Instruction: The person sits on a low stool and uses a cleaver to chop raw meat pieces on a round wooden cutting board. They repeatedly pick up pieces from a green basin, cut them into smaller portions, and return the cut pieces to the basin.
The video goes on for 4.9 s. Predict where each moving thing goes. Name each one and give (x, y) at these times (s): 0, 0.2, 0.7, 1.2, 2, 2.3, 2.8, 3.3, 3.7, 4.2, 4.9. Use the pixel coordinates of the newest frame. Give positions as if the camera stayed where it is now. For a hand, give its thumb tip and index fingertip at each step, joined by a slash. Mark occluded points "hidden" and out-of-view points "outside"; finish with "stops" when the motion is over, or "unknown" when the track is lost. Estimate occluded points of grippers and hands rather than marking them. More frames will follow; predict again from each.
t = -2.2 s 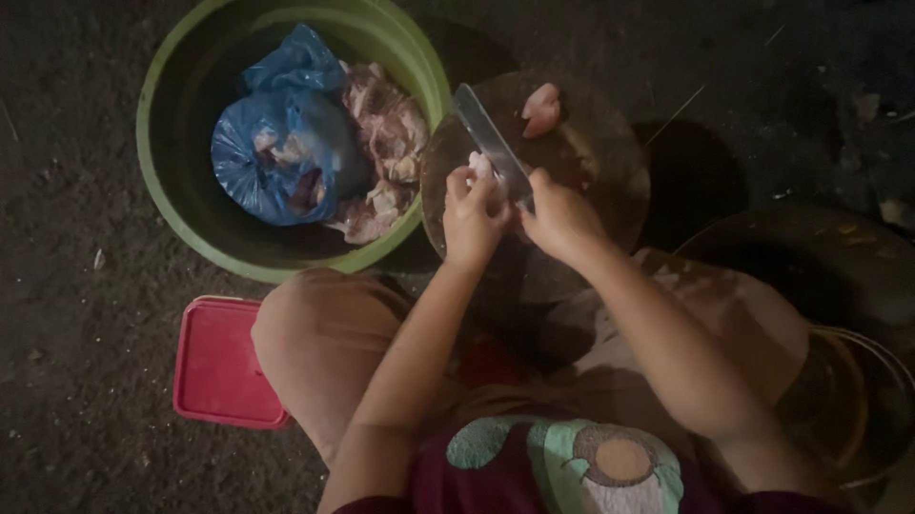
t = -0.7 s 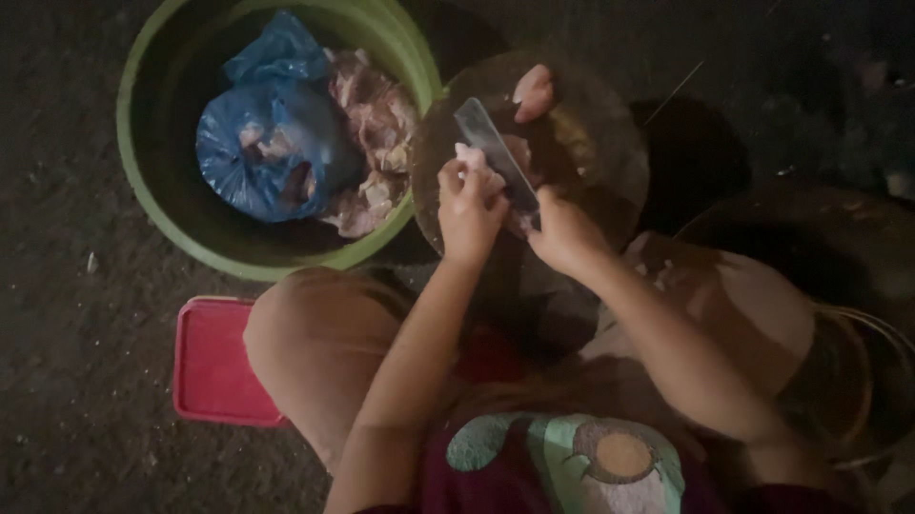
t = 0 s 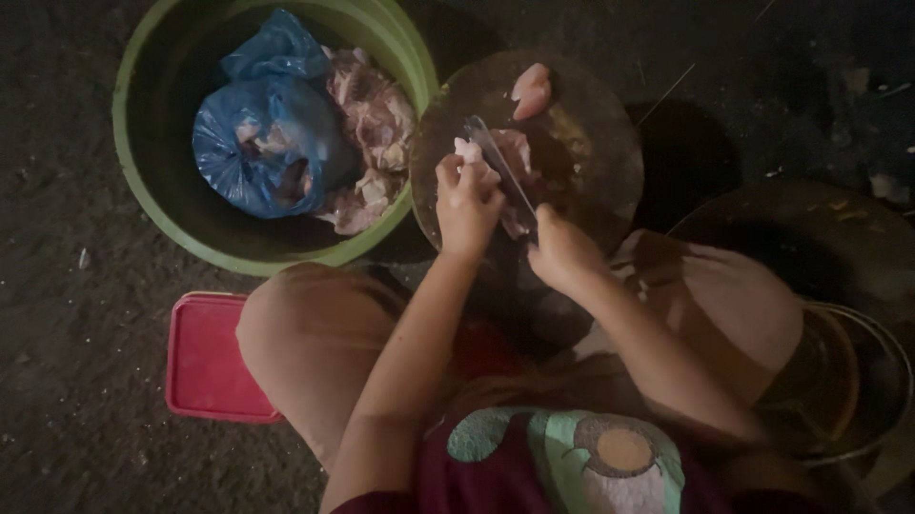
steel cleaver with black handle: (505, 177) (527, 206) (576, 246) (541, 166) (525, 194) (527, 180) (562, 158) (548, 208) (538, 175) stops
long raw chicken piece: (476, 166) (483, 166) (497, 182) (499, 183) (495, 188) (498, 195) (508, 198) (505, 195) (501, 205) (388, 191) (288, 192)
bony raw chicken piece with skin: hidden hidden hidden hidden hidden hidden (543, 169) (543, 169) (543, 169) (543, 169) (465, 145)
left hand: (494, 188)/(482, 158) (495, 190)/(480, 148) (493, 207)/(481, 179) (498, 205)/(488, 190) (510, 218)/(500, 182) (505, 210)/(491, 195) (507, 212)/(491, 199) (506, 201)/(486, 163) (491, 200)/(475, 185) (364, 192)/(335, 182) (271, 193)/(230, 185)
right hand: (528, 246)/(543, 225) (547, 267)/(560, 248) (584, 283)/(604, 282) (562, 222)/(585, 227) (543, 243)/(560, 242) (547, 225)/(565, 228) (574, 216)/(591, 217) (568, 254)/(585, 255) (554, 224)/(574, 221) stops

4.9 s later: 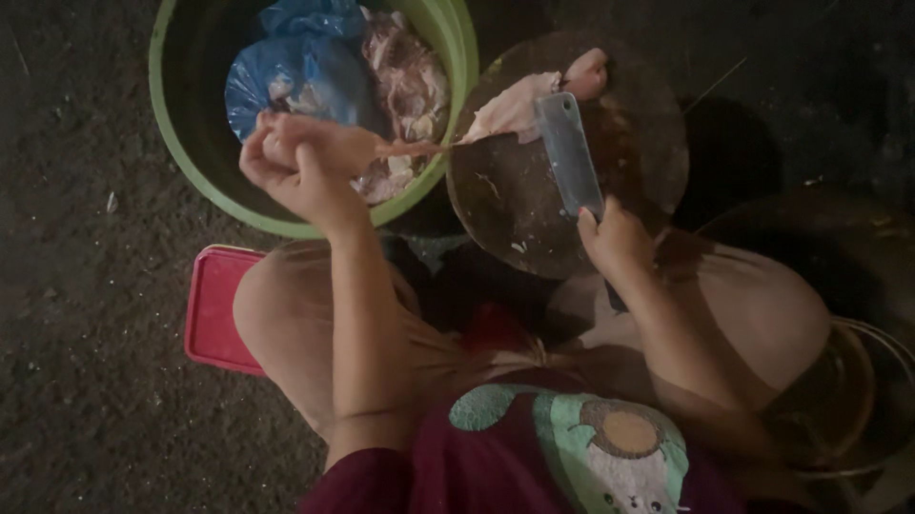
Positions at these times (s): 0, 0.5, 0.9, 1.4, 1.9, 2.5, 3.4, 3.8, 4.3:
steel cleaver with black handle: (572, 163) (573, 171) (525, 184) (527, 183) (530, 187) (652, 154) (507, 175) stops
long raw chicken piece: (326, 146) (405, 160) (414, 161) (279, 152) (308, 118) (615, 14) (389, 148) (321, 113) (324, 106)
bony raw chicken piece with skin: (515, 110) (518, 109) (529, 111) (512, 102) (471, 109) (578, 61) (562, 167) stops
left hand: (309, 145)/(271, 131) (385, 137)/(378, 126) (401, 147)/(389, 127) (229, 167)/(199, 170) (280, 117)/(243, 100) outside (344, 124)/(334, 120) (263, 85)/(225, 70) (327, 76)/(323, 74)
right hand: (584, 214)/(604, 214) (593, 222)/(613, 229) (545, 221)/(561, 221) (549, 224)/(566, 225) (551, 227)/(569, 228) (633, 202)/(632, 207) (526, 222)/(542, 219) stops

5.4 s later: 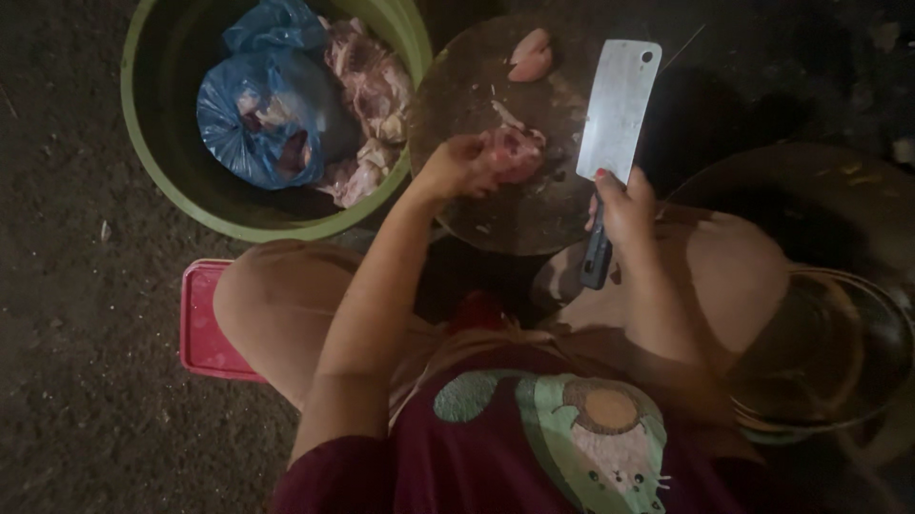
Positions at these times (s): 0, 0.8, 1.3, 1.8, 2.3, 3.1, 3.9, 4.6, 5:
steel cleaver with black handle: (616, 128) (583, 136) (529, 156) (529, 161) (525, 147) (537, 154) (527, 158) (540, 159) (654, 72)
bony raw chicken piece with skin: (510, 154) (523, 164) (525, 158) (532, 157) (532, 157) (541, 162) (550, 157) (564, 156) (552, 163)
left hand: (492, 158)/(493, 147) (496, 176)/(508, 168) (498, 185)/(501, 172) (494, 182)/(495, 172) (495, 183)/(497, 172) (501, 184)/(501, 175) (512, 191)/(510, 161) (481, 172)/(468, 157) (561, 180)/(558, 158)
right hand: (599, 175)/(599, 178) (578, 188)/(585, 191) (545, 206)/(561, 208) (546, 207)/(562, 207) (544, 191)/(559, 190) (554, 199)/(571, 192) (547, 204)/(562, 203) (558, 205)/(571, 200) (646, 109)/(643, 107)

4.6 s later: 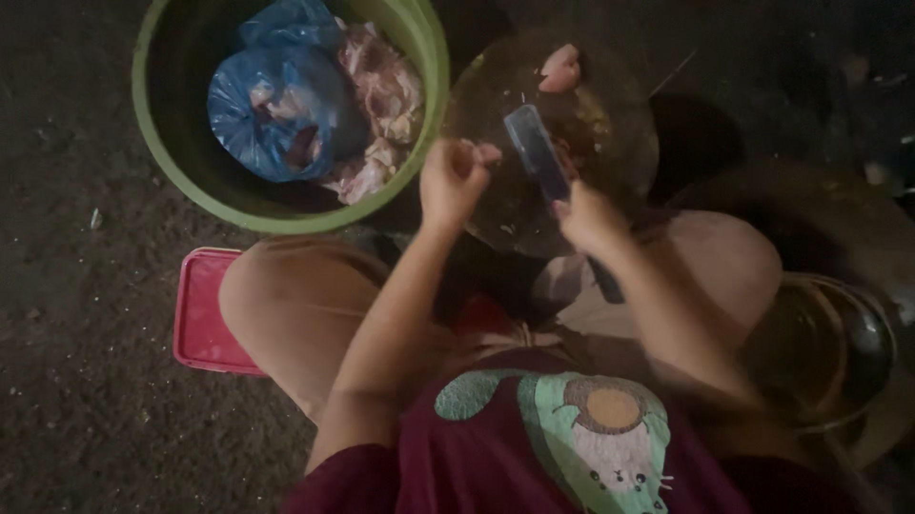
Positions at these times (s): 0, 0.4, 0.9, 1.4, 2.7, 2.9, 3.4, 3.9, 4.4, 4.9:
steel cleaver with black handle: (542, 160) (659, 78) (675, 62) (644, 56) (558, 138) (569, 143) (561, 131) (555, 130) (548, 134) (552, 111)
bony raw chicken piece with skin: (566, 157) (554, 164) (527, 168) (325, 103) hidden hidden hidden hidden hidden hidden
large raw chicken piece with pale skin: hidden hidden hidden hidden hidden hidden (266, 105) (272, 122) (269, 117) (266, 68)
left hand: (485, 170)/(473, 154) (563, 180)/(560, 159) (534, 189)/(545, 164) (325, 113)/(327, 81) (259, 69)/(269, 90) (269, 65)/(280, 71) (228, 100)/(242, 84) (257, 130)/(255, 136) (290, 133)/(275, 134) (238, 89)/(241, 71)
right hand: (559, 205)/(571, 201) (649, 113)/(647, 111) (663, 106)/(665, 99) (638, 126)/(645, 120) (581, 183)/(591, 179) (595, 186)/(607, 184) (585, 176)/(599, 176) (579, 174)/(594, 168) (572, 173)/(588, 173) (572, 156)/(580, 157)

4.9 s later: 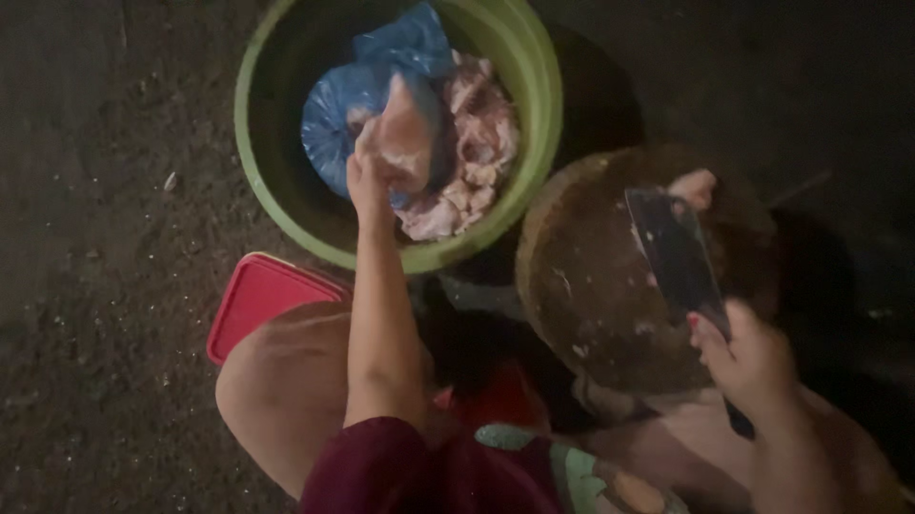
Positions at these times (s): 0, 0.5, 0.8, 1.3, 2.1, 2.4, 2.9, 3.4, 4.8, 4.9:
steel cleaver with black handle: (681, 268) (733, 264) (731, 259) (738, 260) (683, 306) (699, 324) (720, 321) (699, 318) (619, 298) (612, 290)
large raw chicken piece with pale skin: (402, 137) (581, 232) (597, 245) (655, 265) (615, 291) (627, 297) (579, 271) (625, 278) (607, 279) (606, 278)
left hand: (370, 151)/(377, 133) (597, 202)/(586, 190) (592, 273)/(614, 242) (627, 265)/(665, 221) (614, 316)/(620, 270) (632, 333)/(638, 277) (579, 258)/(569, 235) (637, 285)/(623, 243) (599, 311)/(597, 285) (599, 311)/(596, 284)
right hand: (693, 322)/(699, 323) (730, 318)/(735, 317) (725, 308)/(727, 307) (727, 301)/(729, 302) (682, 362)/(686, 362) (695, 371)/(694, 370) (699, 362)/(700, 360) (684, 361)/(684, 362) (637, 358)/(655, 362) (633, 346)/(651, 348)

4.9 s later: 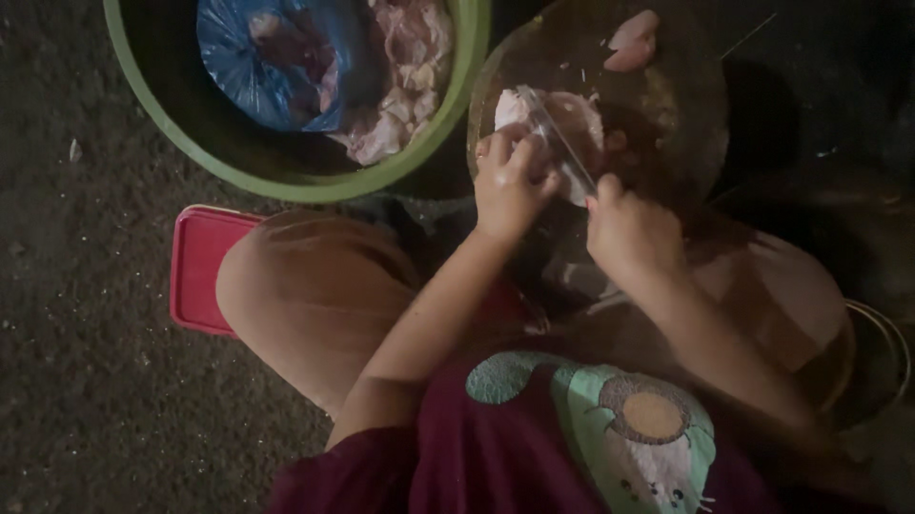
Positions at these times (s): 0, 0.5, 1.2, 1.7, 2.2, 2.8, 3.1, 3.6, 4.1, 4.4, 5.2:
steel cleaver with black handle: (560, 146) (549, 117) (543, 109) (554, 124) (601, 190) (607, 140) (673, 96) (574, 110) (560, 106) (581, 119) (564, 104)
large raw chicken piece with pale skin: (552, 133) (555, 129) (553, 128) (557, 127) (567, 143) (574, 133) (587, 136) (574, 125) (574, 120) (583, 117) (275, 116)
left hand: (550, 173)/(541, 141) (546, 168)/(543, 141) (551, 171)/(550, 152) (549, 178)/(552, 152) (546, 169)/(545, 147) (547, 176)/(553, 145) (554, 178)/(556, 156) (558, 176)/(561, 139) (546, 128)/(535, 104) (566, 140)/(562, 122) (289, 78)/(257, 61)
right hand: (589, 201)/(608, 200) (584, 180)/(602, 171) (579, 167)/(596, 153) (589, 178)/(604, 172) (632, 250)/(651, 246) (627, 200)/(648, 198) (688, 161)/(690, 160) (603, 162)/(624, 151) (596, 171)/(599, 156) (605, 184)/(613, 166) (584, 159)/(601, 147)

